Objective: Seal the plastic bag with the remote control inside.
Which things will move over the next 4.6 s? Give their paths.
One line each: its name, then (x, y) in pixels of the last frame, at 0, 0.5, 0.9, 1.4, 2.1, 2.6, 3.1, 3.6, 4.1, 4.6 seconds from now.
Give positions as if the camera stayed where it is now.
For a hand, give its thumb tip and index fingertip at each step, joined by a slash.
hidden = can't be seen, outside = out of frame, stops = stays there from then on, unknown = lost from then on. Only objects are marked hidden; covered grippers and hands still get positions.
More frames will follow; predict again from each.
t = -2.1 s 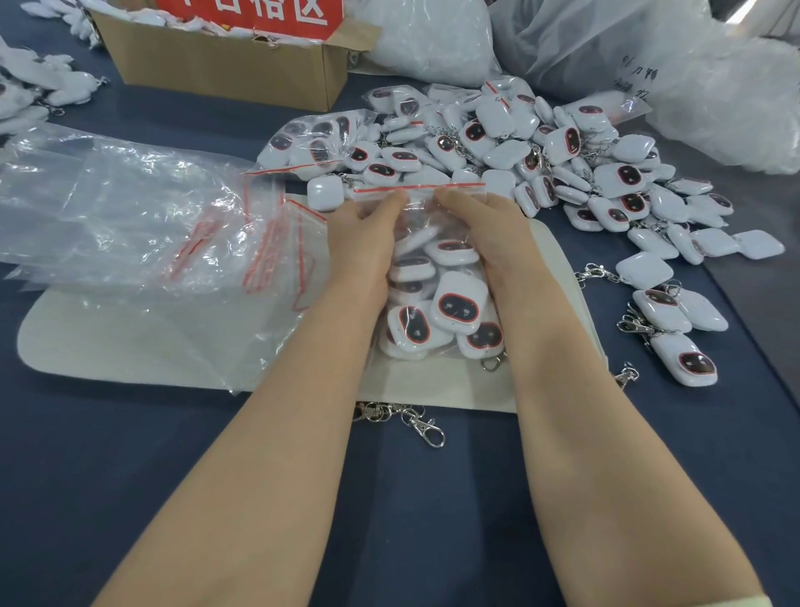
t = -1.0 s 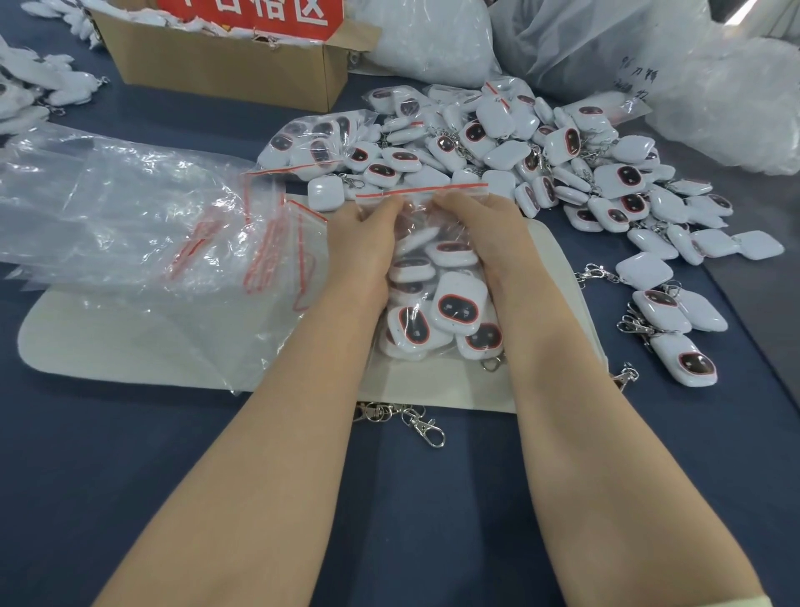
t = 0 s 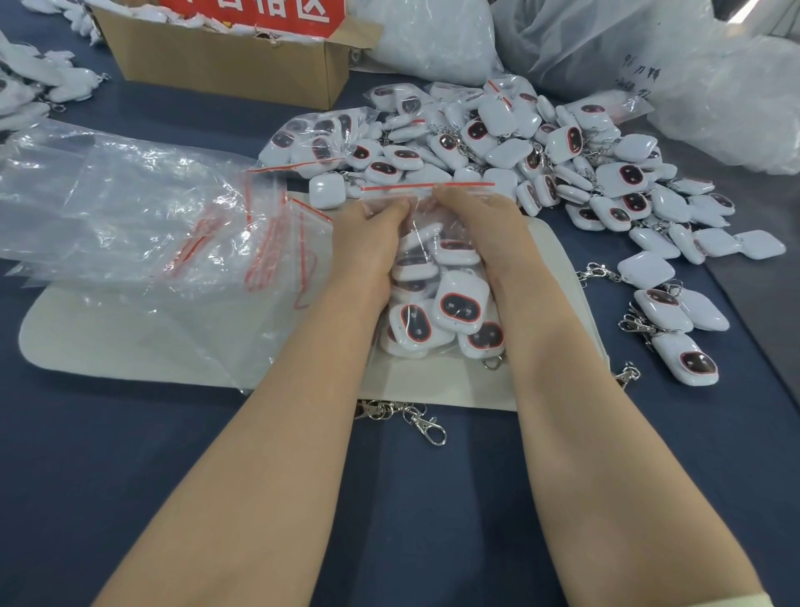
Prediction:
left hand: (407, 208)/(413, 209) (412, 196)/(412, 203) (413, 198)/(406, 203) (405, 202)/(406, 200) (411, 198)/(404, 206) (410, 196)/(403, 201) (421, 203)/(423, 205) (423, 197)/(418, 205) (426, 201)/(422, 205) (415, 199)/(412, 204)

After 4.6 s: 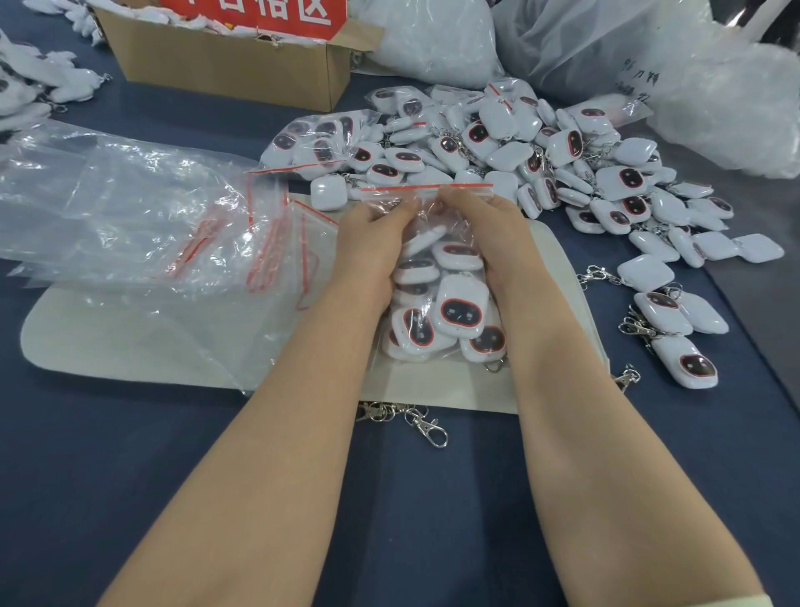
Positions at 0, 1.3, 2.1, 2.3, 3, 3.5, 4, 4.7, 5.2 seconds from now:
left hand: (416, 202)/(414, 206) (420, 203)/(417, 206) (417, 208)/(421, 215) (415, 206)/(419, 208) (422, 203)/(422, 206) (420, 201)/(417, 207) (399, 195)/(398, 209) (421, 187)/(422, 195) (404, 192)/(400, 214)
right hand: (436, 199)/(426, 205) (430, 200)/(418, 207) (432, 198)/(418, 214) (427, 200)/(417, 212) (431, 203)/(419, 211) (429, 199)/(431, 211) (457, 195)/(461, 201) (445, 181)/(443, 198) (465, 178)/(461, 202)

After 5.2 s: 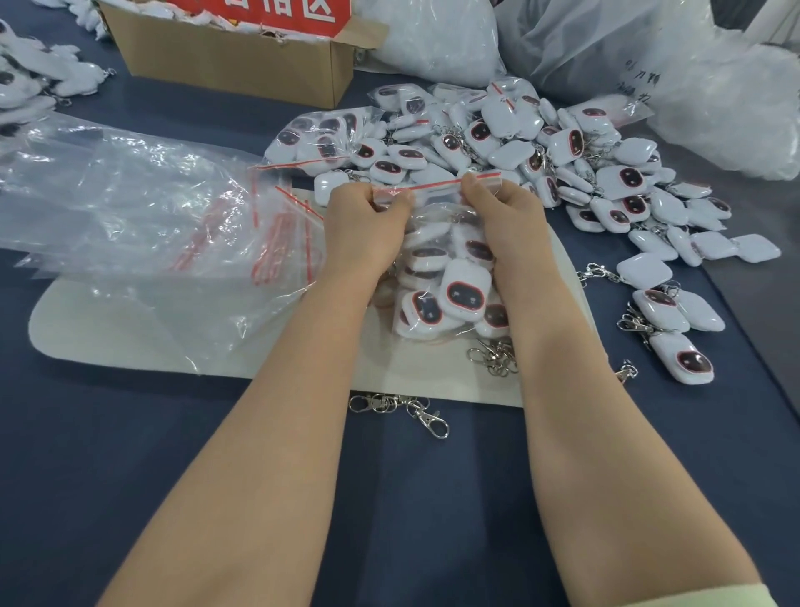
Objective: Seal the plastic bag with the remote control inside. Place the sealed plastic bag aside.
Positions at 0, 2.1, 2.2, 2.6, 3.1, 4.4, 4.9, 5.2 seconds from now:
clear zip bag filled with white remotes: (445, 262) (331, 124) stops
clear zip bag with red seal: (238, 299) hidden (286, 219) (360, 239) (350, 239) (354, 204) (350, 199) (352, 197)
left hand: (405, 188)/(401, 210) (381, 120)/(378, 99) (376, 137)/(370, 114) (417, 205)/(418, 195) (408, 193)/(408, 180) (415, 183)/(420, 193) (418, 179)/(418, 192) (424, 183)/(423, 194)

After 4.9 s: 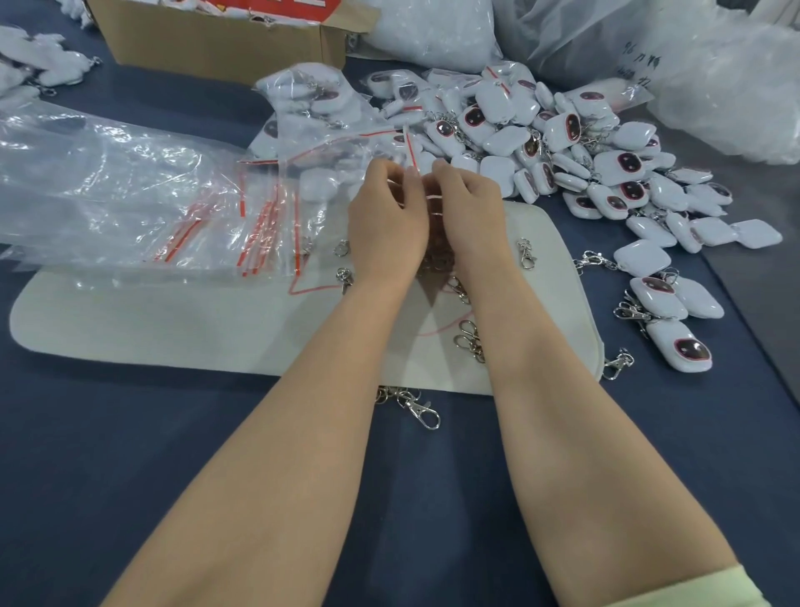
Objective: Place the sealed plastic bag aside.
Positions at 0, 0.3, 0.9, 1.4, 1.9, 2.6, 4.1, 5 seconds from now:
clear zip bag with red seal: (340, 188) (342, 186) (347, 187) (350, 182) (341, 169) (333, 183) (319, 216) (319, 224)
left hand: (409, 166)/(409, 180) (415, 170)/(415, 182) (437, 175)/(433, 180) (417, 172)/(427, 189) (429, 178)/(430, 195) (412, 187)/(411, 191) (403, 179)/(419, 155) (406, 194)/(405, 173)
right hand: (433, 167)/(411, 197) (441, 152)/(416, 201) (443, 154)/(432, 181) (425, 157)/(431, 182) (436, 163)/(417, 190) (432, 183)/(422, 204) (424, 193)/(408, 202) (484, 173)/(484, 158)

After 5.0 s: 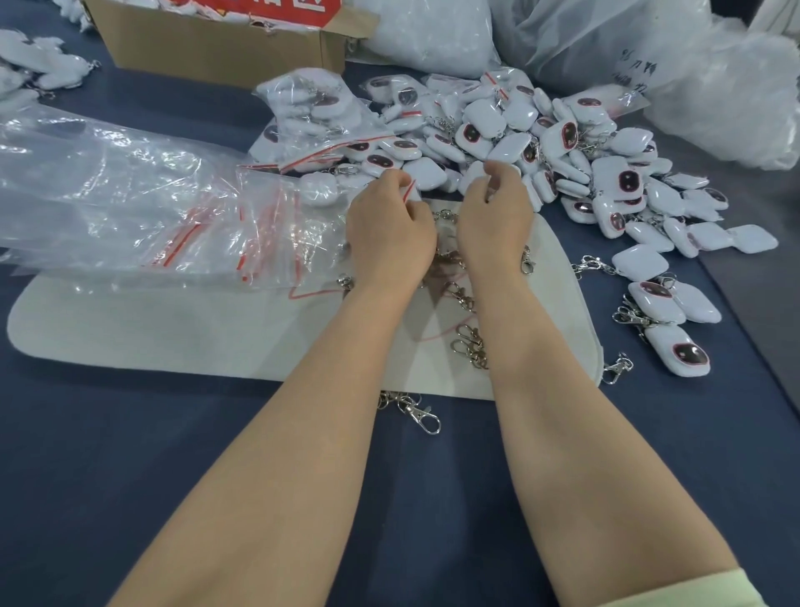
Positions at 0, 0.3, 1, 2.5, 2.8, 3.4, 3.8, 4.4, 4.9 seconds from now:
white keychain remote: (472, 178) (457, 182) (485, 167) (449, 175) (446, 174) (453, 148) (420, 171) hidden hidden
left hand: (406, 199)/(405, 177) (407, 201)/(406, 178) (411, 200)/(407, 180) (415, 194)/(414, 183) (413, 195)/(415, 183) (396, 204)/(394, 172) (381, 185)/(381, 162) (376, 175)/(387, 143) (404, 203)/(402, 179)
right hand: (483, 179)/(483, 163) (438, 209)/(435, 190) (478, 171)/(487, 161) (446, 165)/(438, 166) (444, 170)/(433, 163) (441, 154)/(447, 145) (407, 171)/(444, 167) (407, 219)/(391, 226) (460, 209)/(458, 195)

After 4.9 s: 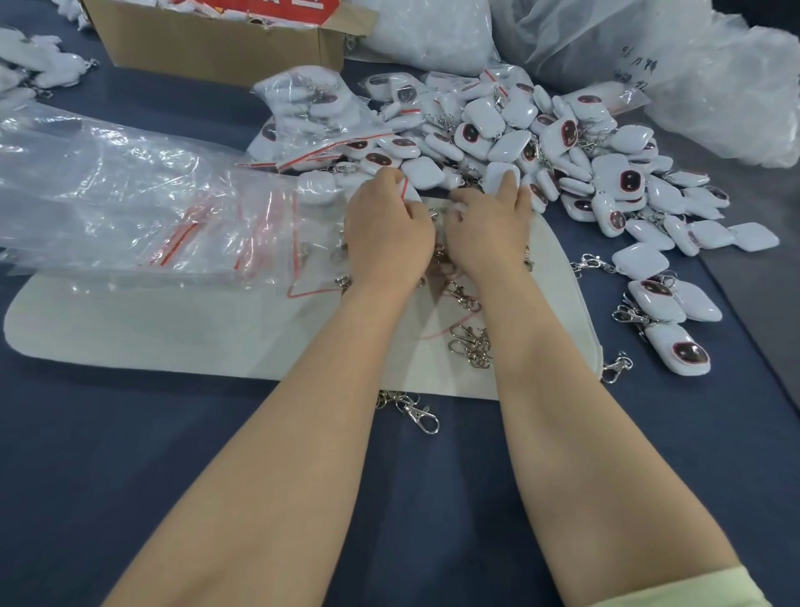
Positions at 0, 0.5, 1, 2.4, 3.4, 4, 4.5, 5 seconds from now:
clear zip bag with red seal: (312, 223) (311, 221) (311, 221) (310, 222) (307, 240) (308, 230) stops
white keychain remote: (500, 179) (507, 174) (474, 160) (451, 170) hidden hidden hidden hidden
left hand: (403, 201)/(400, 177) (399, 209)/(403, 181) (402, 208)/(402, 180) (401, 204)/(400, 180) (370, 161)/(378, 136) (407, 183)/(408, 162) stops
right hand: (458, 208)/(457, 193) (467, 187)/(503, 167) (469, 175)/(492, 151) (444, 187)/(434, 161) (393, 201)/(381, 205) (471, 211)/(487, 189) (455, 194)/(490, 184) (478, 161)/(516, 144)

